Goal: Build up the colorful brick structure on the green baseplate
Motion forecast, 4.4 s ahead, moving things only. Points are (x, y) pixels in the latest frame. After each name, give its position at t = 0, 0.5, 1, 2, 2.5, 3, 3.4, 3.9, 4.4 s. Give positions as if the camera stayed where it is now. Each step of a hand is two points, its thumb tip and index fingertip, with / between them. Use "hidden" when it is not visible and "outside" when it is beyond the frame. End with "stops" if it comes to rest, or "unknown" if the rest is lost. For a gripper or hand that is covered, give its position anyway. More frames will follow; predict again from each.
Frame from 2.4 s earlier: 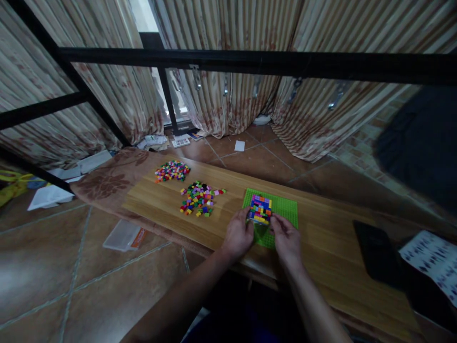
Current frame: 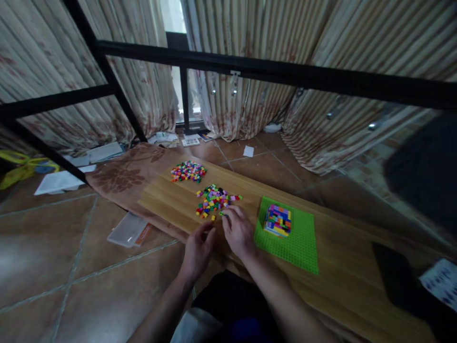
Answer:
black smartphone: (394, 276) (394, 276) (394, 276) (394, 276) (394, 276) (394, 276) (394, 276) (400, 276) (336, 303)
small green brick: (221, 214) (276, 255) (289, 252) (287, 230) hidden hidden hidden hidden hidden
left hand: (217, 230)/(217, 223) (278, 258)/(279, 256) (288, 252)/(287, 244) (276, 242)/(286, 230) (282, 240)/(288, 223) (307, 240)/(290, 209) (299, 244)/(290, 213) (306, 246)/(297, 215) (353, 294)/(370, 295)
right hand: (226, 218)/(220, 216) (280, 258)/(274, 254) (293, 252)/(289, 249) (294, 237)/(285, 233) (308, 246)/(303, 237) (335, 284)/(326, 274) (423, 306)/(449, 306) (399, 287)/(456, 300) (355, 342)/(381, 325)

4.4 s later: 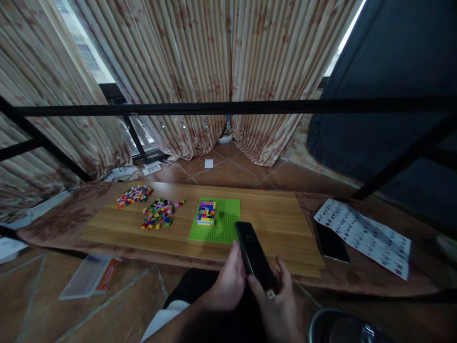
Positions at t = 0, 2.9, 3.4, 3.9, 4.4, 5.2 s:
black smartphone: (256, 257) (273, 226) stops
left hand: (238, 240)/(257, 239) (163, 238)/(157, 225) (162, 229)/(152, 214) (148, 225)/(145, 212) (145, 227)/(144, 213) (167, 229)/(172, 223)

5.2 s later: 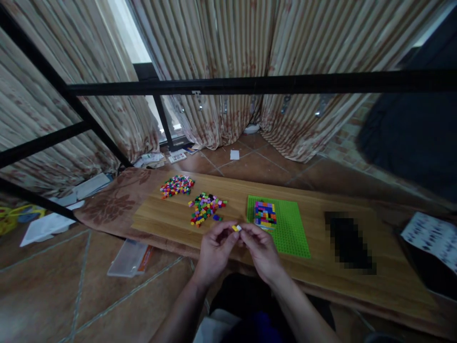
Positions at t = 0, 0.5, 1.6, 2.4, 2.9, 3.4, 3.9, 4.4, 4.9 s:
small yellow brick: (235, 229) (243, 250) (263, 287) (272, 201) (272, 202) stops
small pale lilac brick: (239, 228) hidden (263, 299) (245, 272) (246, 268) (247, 264) (250, 259) (254, 240) (252, 248)
left hand: (240, 233)/(240, 225) (244, 256)/(251, 245) (265, 303)/(266, 283) (247, 272)/(248, 271) (248, 268)/(248, 268) (250, 264)/(249, 262) (253, 261)/(252, 258) (259, 243)/(251, 234) (253, 248)/(253, 239)
right hand: (240, 232)/(237, 230) (248, 254)/(242, 246) (269, 291)/(257, 289) (275, 202)/(270, 203) (274, 203)/(269, 207) (274, 205)/(267, 211) (279, 206)/(266, 205) (259, 250)/(250, 237) (255, 248)/(251, 250)

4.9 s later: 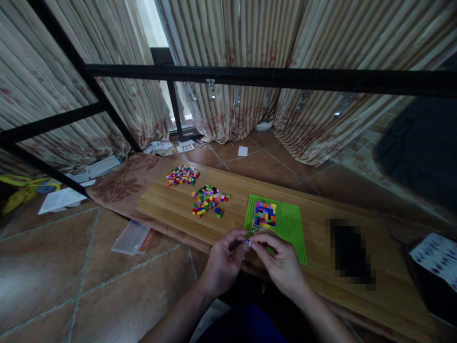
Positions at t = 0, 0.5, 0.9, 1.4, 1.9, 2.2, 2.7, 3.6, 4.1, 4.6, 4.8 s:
small pale lilac brick: (249, 244) (237, 232) (230, 225) (221, 217) (267, 203) (269, 204) (269, 203) (270, 203) hidden hidden hidden
left hand: (251, 244)/(251, 235) (222, 252)/(223, 250) (203, 243)/(203, 241) (222, 219)/(224, 218) (265, 201)/(270, 203) (267, 203)/(272, 205) (268, 204)/(273, 204) (269, 204)/(272, 204) (267, 204)/(272, 199) (256, 226)/(256, 215) (263, 227)/(263, 215)
right hand: (252, 244)/(248, 246) (229, 211)/(224, 212) (224, 206)/(220, 206) (236, 237)/(230, 235) (298, 244)/(294, 239) (302, 232)/(296, 228) (277, 199)/(274, 200) (274, 201)/(270, 205) (280, 201)/(272, 201) (276, 229)/(275, 222) (281, 228)/(281, 221)

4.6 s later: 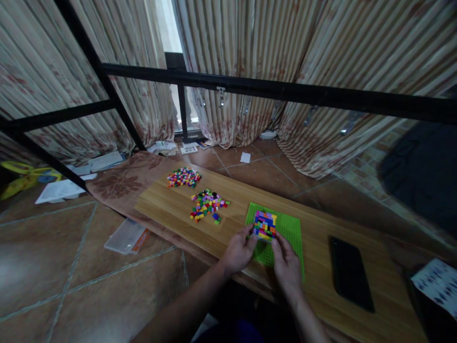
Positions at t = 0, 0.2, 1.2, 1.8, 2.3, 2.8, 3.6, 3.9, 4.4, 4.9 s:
small blue brick: (216, 216) (216, 216) (216, 216) (254, 244) (265, 259) (268, 243) (226, 248) (198, 244) (194, 242) (203, 232)
small purple brick: hidden hidden hidden hidden hidden hidden hidden hidden (215, 212) (224, 230)
left hand: (255, 237)/(255, 226) (261, 238)/(262, 226) (214, 220)/(218, 221) (253, 250)/(260, 245) (265, 263)/(272, 266) (274, 249)/(275, 246) (230, 252)/(230, 249) (203, 247)/(201, 243) (196, 243)/(198, 235) (204, 234)/(207, 231)
right hand: (274, 243)/(274, 234) (280, 242)/(280, 234) (280, 275)/(278, 266) (255, 249)/(253, 240) (271, 259)/(267, 253) (293, 257)/(290, 250) (244, 246)/(240, 242) (225, 217)/(220, 218) (213, 213)/(211, 210) (224, 232)/(222, 230)

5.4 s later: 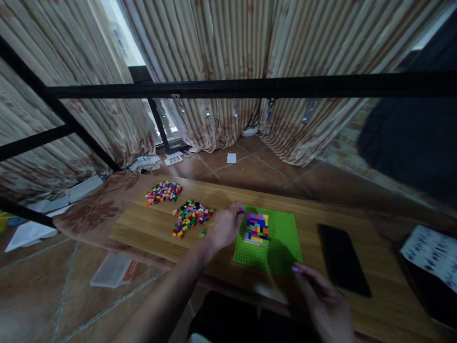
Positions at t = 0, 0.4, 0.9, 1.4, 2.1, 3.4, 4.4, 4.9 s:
small blue brick: (226, 227) (254, 213) (256, 214) (256, 215) hidden hidden hidden hidden
small purple brick: (295, 269) (304, 268) (303, 268) (301, 265) (295, 262) (261, 219) (249, 215) (251, 215)
left hand: (242, 215)/(247, 215) (253, 212)/(260, 214) (254, 214)/(261, 216) (255, 216)/(261, 217) (258, 216)/(261, 216) (241, 222)/(246, 219) (248, 214)/(253, 219) (248, 214)/(254, 219)
right hand: (297, 272)/(296, 267) (305, 271)/(302, 265) (304, 270)/(302, 264) (301, 269)/(299, 262) (297, 265)/(295, 260) (264, 227)/(262, 216) (253, 216)/(247, 215) (253, 214)/(251, 214)

